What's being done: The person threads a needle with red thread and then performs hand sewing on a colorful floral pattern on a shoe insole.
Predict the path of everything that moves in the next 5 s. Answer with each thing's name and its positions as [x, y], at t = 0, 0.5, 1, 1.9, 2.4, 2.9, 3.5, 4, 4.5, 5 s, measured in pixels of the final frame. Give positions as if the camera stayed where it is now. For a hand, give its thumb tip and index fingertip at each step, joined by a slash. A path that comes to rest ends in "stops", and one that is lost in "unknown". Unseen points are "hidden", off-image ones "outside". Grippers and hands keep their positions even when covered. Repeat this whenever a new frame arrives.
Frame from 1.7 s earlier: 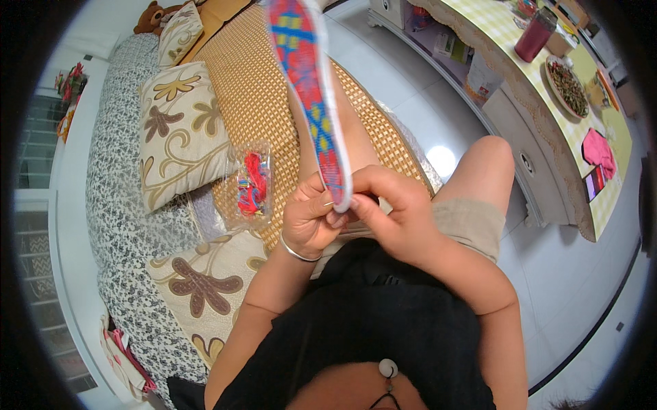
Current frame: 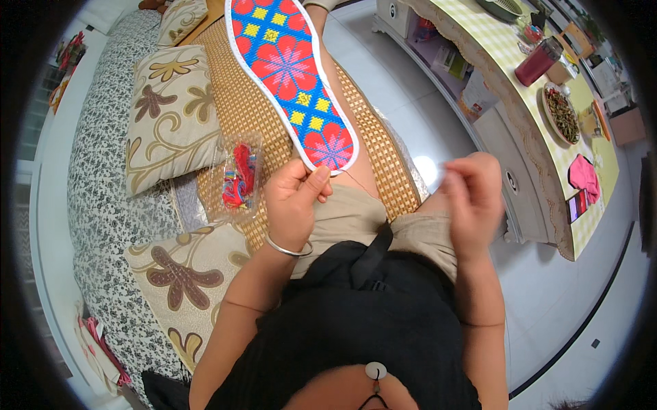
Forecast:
floral embroidered shoe insole: [292, 79] [313, 82] [331, 86] [302, 96] [299, 103] [303, 103] [347, 113] [263, 121] [271, 101] [204, 93]
sewing needle with red thread: [441, 169] [354, 185] [367, 177] [360, 197] [359, 197] [360, 198] [359, 200] [387, 182] [436, 164] [568, 244]
left hand: [323, 165]/[328, 170] [340, 182]/[342, 179] [348, 189]/[352, 186] [342, 193]/[340, 174] [347, 195]/[342, 177] [347, 195]/[342, 179] [352, 200]/[351, 185] [347, 204]/[342, 183] [332, 190]/[327, 166] [235, 140]/[240, 140]
right hand: [469, 176]/[474, 167] [373, 202]/[372, 187] [376, 178]/[374, 175] [376, 210]/[377, 201] [378, 208]/[375, 201] [375, 214]/[378, 206] [369, 217]/[373, 212] [394, 188]/[393, 185] [462, 151]/[459, 149] [584, 238]/[585, 236]

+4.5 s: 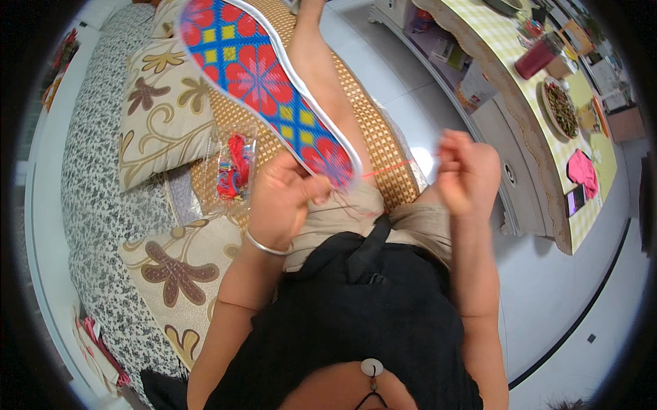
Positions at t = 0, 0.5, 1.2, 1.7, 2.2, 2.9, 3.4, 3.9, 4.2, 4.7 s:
floral embroidered shoe insole: [265, 88] [195, 83] [251, 118] [255, 121] [276, 108] [342, 91] [332, 95] [325, 93] [304, 75] [224, 78]
sewing needle with red thread: [435, 154] [565, 237] [313, 211] [313, 212] [327, 206] hidden hidden [363, 187] [477, 184] [598, 235]
left hand: [330, 181]/[324, 156] [228, 131]/[232, 131] [292, 170]/[305, 194] [293, 174]/[306, 196] [302, 176]/[316, 192] [354, 184]/[354, 181] [349, 185]/[352, 180] [348, 183]/[344, 182] [320, 158]/[315, 155] [265, 133]/[261, 135]
right hand: [462, 141]/[459, 139] [581, 231]/[583, 230] [336, 217]/[333, 207] [336, 218]/[335, 208] [347, 206]/[349, 198] [373, 194]/[365, 186] [369, 193]/[361, 178] [381, 191]/[383, 180] [499, 175]/[501, 175] [610, 231]/[611, 229]

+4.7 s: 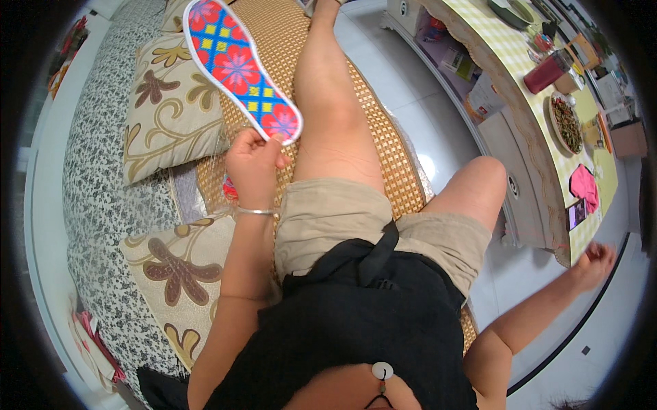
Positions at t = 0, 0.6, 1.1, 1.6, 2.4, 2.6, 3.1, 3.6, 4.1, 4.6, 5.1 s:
floral embroidered shoe insole: [241, 76] [326, 83] [331, 84] [351, 88] [299, 107] [314, 75] [258, 77] [327, 93] [329, 94] [340, 97] [383, 97]
sewing needle with red thread: [597, 250] [371, 187] [370, 188] [366, 186] [389, 181] [474, 172] [550, 221] [350, 201] [349, 197] [355, 193] [357, 202]
left hand: [280, 135]/[276, 136] [351, 174]/[344, 174] [353, 178]/[344, 178] [356, 181]/[351, 180] [369, 215]/[373, 197] [320, 162]/[323, 149] [260, 136]/[271, 139] [321, 172]/[337, 183] [333, 190]/[337, 181] [337, 175]/[346, 181] [374, 181]/[372, 184]
right hand: [609, 247]/[610, 245] [387, 195]/[388, 187] [388, 202]/[388, 190] [379, 203]/[383, 198] [396, 173]/[389, 165] [499, 160]/[496, 158] [570, 213]/[569, 205] [368, 205]/[369, 199] [367, 204]/[368, 198] [371, 207]/[377, 198] [389, 194]/[383, 190]

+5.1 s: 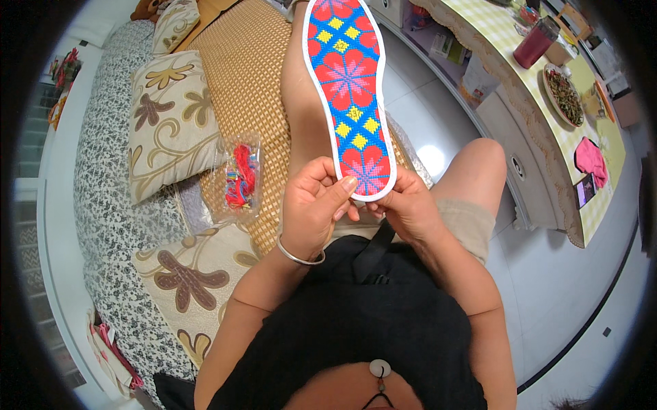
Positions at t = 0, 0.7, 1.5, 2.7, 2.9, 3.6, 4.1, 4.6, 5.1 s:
floral embroidered shoe insole: [349, 92] [323, 115] [314, 114] [343, 105] [331, 105] [302, 83] [241, 90] [302, 82] [306, 87]
sewing needle with red thread: [332, 199] [338, 210] [334, 212] hidden hidden [407, 212] [611, 220] [354, 188] [354, 187]
left hand: [351, 177]/[350, 179] [324, 188]/[338, 196] [324, 196]/[330, 199] [359, 198]/[358, 189] [356, 193]/[351, 185] [329, 170]/[322, 166] [281, 152]/[274, 147] [335, 179]/[327, 170] [337, 181]/[327, 174]
right hand: [370, 188]/[364, 184] [348, 213]/[356, 211] [354, 211]/[354, 212] [377, 196]/[367, 188] [378, 188]/[371, 181] [464, 182]/[455, 185] [623, 216]/[624, 213] [373, 200]/[372, 186] [372, 197]/[373, 183]

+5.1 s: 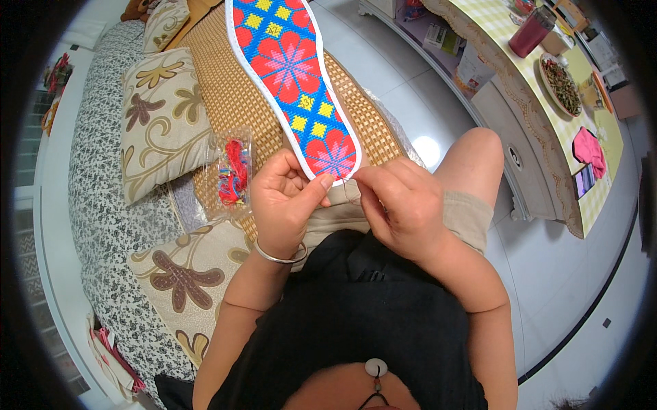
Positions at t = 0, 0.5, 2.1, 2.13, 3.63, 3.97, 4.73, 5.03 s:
floral embroidered shoe insole: [294, 78] [324, 79] [157, 103] [146, 111] [280, 98] [308, 86] [344, 85] [326, 79]
sewing needle with red thread: [346, 179] [344, 180] [568, 199] [570, 214] [311, 200] [338, 192] [344, 182] [346, 179]
left hand: [328, 174]/[318, 167] [336, 181]/[327, 181] [190, 143]/[189, 137] [190, 143]/[189, 137] [292, 181]/[308, 186] [314, 177]/[324, 172] [338, 179]/[339, 177] [336, 177]/[332, 176]
right hand: [365, 190]/[365, 175] [359, 195]/[360, 187] [567, 174]/[570, 178] [573, 183]/[575, 187] [335, 202]/[331, 196] [351, 197]/[347, 188] [366, 182]/[358, 173] [371, 187]/[363, 175]

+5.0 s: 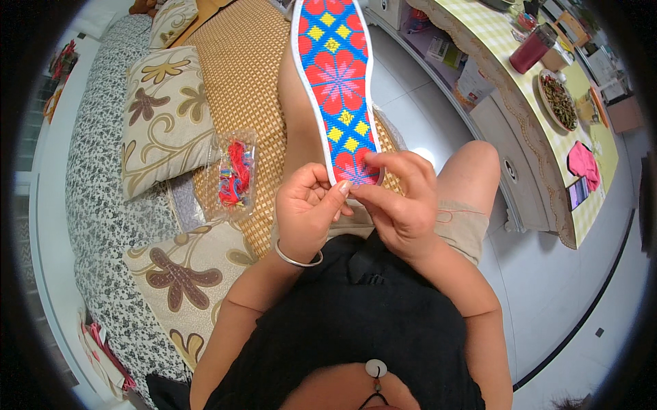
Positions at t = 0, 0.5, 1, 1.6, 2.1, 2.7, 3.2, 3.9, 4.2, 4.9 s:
floral embroidered shoe insole: [339, 88] [206, 90] [317, 76] [328, 78] [332, 78] [363, 86] [340, 83] [322, 92] [326, 90] [261, 72]
sewing needle with red thread: [354, 184] [617, 250] [385, 179] [357, 182] [359, 184] [358, 184] [358, 187] hidden hidden [569, 220]
left hand: [343, 183]/[340, 181] [245, 135]/[243, 137] [328, 167]/[324, 165] [338, 173]/[334, 168] [340, 173]/[337, 170] [348, 180]/[338, 183] [347, 177]/[343, 175] [350, 184]/[347, 176] [354, 189]/[356, 183] [274, 145]/[274, 144]
right hand: [377, 193]/[371, 181] [627, 248]/[626, 251] [399, 182]/[400, 171] [373, 195]/[373, 181] [376, 198]/[376, 184] [370, 196]/[378, 196] [367, 193]/[376, 185] [380, 182]/[370, 179] [383, 161]/[379, 160] [576, 213]/[577, 212]

